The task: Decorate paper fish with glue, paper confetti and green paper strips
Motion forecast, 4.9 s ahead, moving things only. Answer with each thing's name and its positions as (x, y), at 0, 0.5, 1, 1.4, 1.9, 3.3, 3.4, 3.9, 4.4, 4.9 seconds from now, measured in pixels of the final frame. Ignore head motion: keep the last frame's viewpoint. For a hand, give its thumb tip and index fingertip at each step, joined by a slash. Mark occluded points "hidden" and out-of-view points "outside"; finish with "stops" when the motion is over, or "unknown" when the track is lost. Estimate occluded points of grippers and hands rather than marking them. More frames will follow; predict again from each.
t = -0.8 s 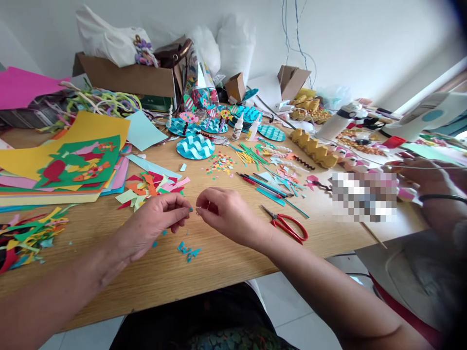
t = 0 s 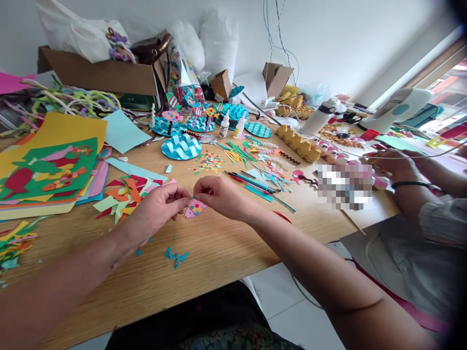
left hand: (193, 200)/(190, 204) (185, 211)/(191, 212) (186, 211)/(193, 211) (186, 210)/(192, 212) (186, 211)/(193, 211) (184, 212)/(191, 215) stops

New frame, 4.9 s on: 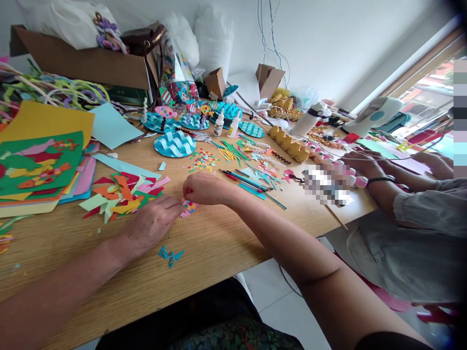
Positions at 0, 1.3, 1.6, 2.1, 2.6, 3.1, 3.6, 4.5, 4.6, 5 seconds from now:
blue confetti dot: hidden (142, 240) (142, 240) (155, 230) (168, 220) (183, 206) (190, 201) hidden hidden hidden
left hand: (179, 210)/(186, 213) (142, 225)/(141, 230) (141, 237)/(138, 243) (139, 233)/(137, 242) (164, 219)/(162, 222) (184, 206)/(181, 200) (190, 203)/(189, 198) (175, 219)/(185, 221) stops
right hand: (191, 197)/(186, 201) (216, 206)/(215, 212) (224, 223)/(223, 228) (228, 222)/(228, 227) (197, 219)/(194, 222) (187, 210)/(187, 212) (198, 200)/(193, 205) (201, 202)/(197, 204) stops

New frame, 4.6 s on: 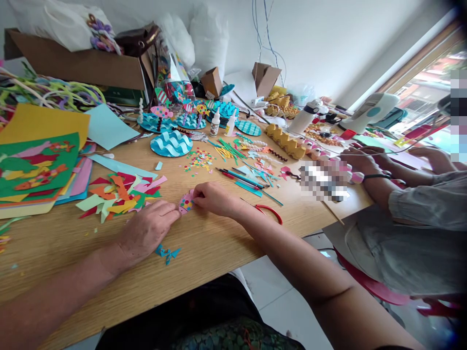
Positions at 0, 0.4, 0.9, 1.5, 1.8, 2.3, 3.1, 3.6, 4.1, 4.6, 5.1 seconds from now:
blue confetti dot: (127, 252) (127, 252) (127, 252) (127, 252) (127, 252) (127, 252) (127, 252) (127, 252) (127, 252) (146, 234) (163, 219)
left hand: (171, 217)/(181, 219) (171, 217)/(181, 218) (171, 216)/(182, 216) (169, 216)/(183, 214) (169, 216)/(183, 214) (168, 216)/(183, 215) (169, 216)/(185, 215) (145, 209)/(151, 212) (127, 244)/(128, 253) (124, 241)/(122, 255) (162, 220)/(159, 222)
right hand: (197, 201)/(194, 203) (197, 200)/(195, 203) (196, 199)/(194, 200) (196, 199)/(193, 202) (196, 196)/(193, 200) (193, 199)/(191, 202) (194, 195)/(191, 199) (205, 192)/(206, 197) (209, 208)/(209, 216) (219, 208)/(219, 215) (202, 207)/(203, 212)

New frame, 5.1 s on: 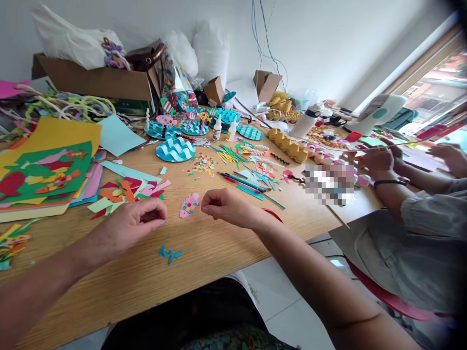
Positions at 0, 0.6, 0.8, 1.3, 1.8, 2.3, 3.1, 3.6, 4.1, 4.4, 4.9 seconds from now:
blue confetti dot: (166, 220) (187, 200) (189, 197) (191, 192) (194, 192) hidden hidden hidden hidden hidden hidden
left hand: (165, 221)/(163, 223) (191, 199)/(188, 191) (192, 197)/(189, 192) (194, 193)/(193, 188) (186, 195)/(187, 195) (173, 219)/(189, 216) (173, 219)/(188, 215) (172, 218)/(188, 215) (171, 219)/(187, 216) stops
right hand: (203, 210)/(204, 214) (191, 201)/(190, 203) (192, 199)/(192, 203) (195, 194)/(194, 197) (199, 192)/(196, 196) (195, 197)/(192, 202) (194, 198)/(192, 202) (191, 199)/(192, 199) (195, 196)/(193, 200) (194, 197)/(191, 201) (217, 172)/(213, 175)

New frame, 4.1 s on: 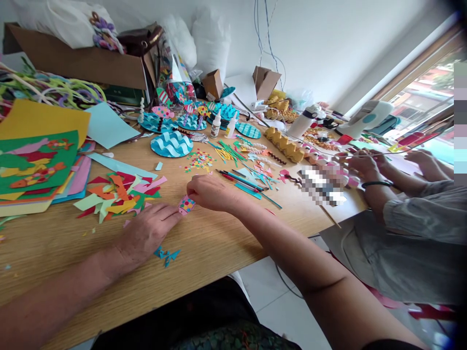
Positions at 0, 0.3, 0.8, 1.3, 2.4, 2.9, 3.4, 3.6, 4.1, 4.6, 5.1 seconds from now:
yellow confetti dot: hidden hidden hidden hidden hidden hidden (201, 165) (190, 164) (188, 168) (188, 179) (190, 189)
left hand: (168, 218)/(185, 215) (168, 218)/(185, 214) (166, 219)/(185, 215) (162, 221)/(184, 217) (168, 218)/(184, 216) (166, 217)/(183, 215) (178, 184)/(179, 184) (193, 165)/(189, 166) (194, 170)/(190, 174) (194, 180)/(189, 183) (180, 198)/(181, 204)
right hand: (193, 194)/(190, 198) (192, 195)/(189, 198) (217, 170)/(212, 172) (219, 165)/(215, 167) (216, 162)/(212, 163) (220, 161)/(215, 161) (202, 164)/(203, 161) (193, 166)/(194, 163) (193, 169)/(193, 170) (192, 177)/(191, 180) (195, 187)/(192, 191)

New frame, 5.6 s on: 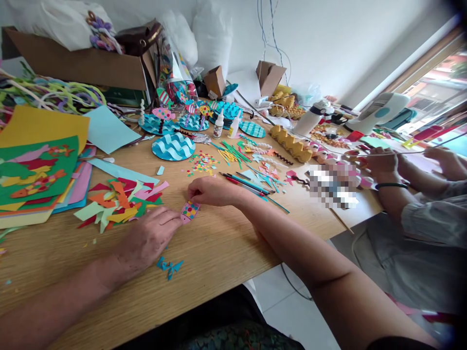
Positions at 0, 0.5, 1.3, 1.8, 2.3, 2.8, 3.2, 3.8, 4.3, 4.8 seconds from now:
right hand: (194, 200)/(193, 204) (195, 200)/(194, 204) (195, 201)/(194, 204) (195, 202)/(194, 202) (195, 199)/(193, 203) (195, 199)/(193, 203) (196, 198)/(192, 201) (195, 199)/(192, 203) (227, 170)/(224, 173) (212, 165)/(208, 166)

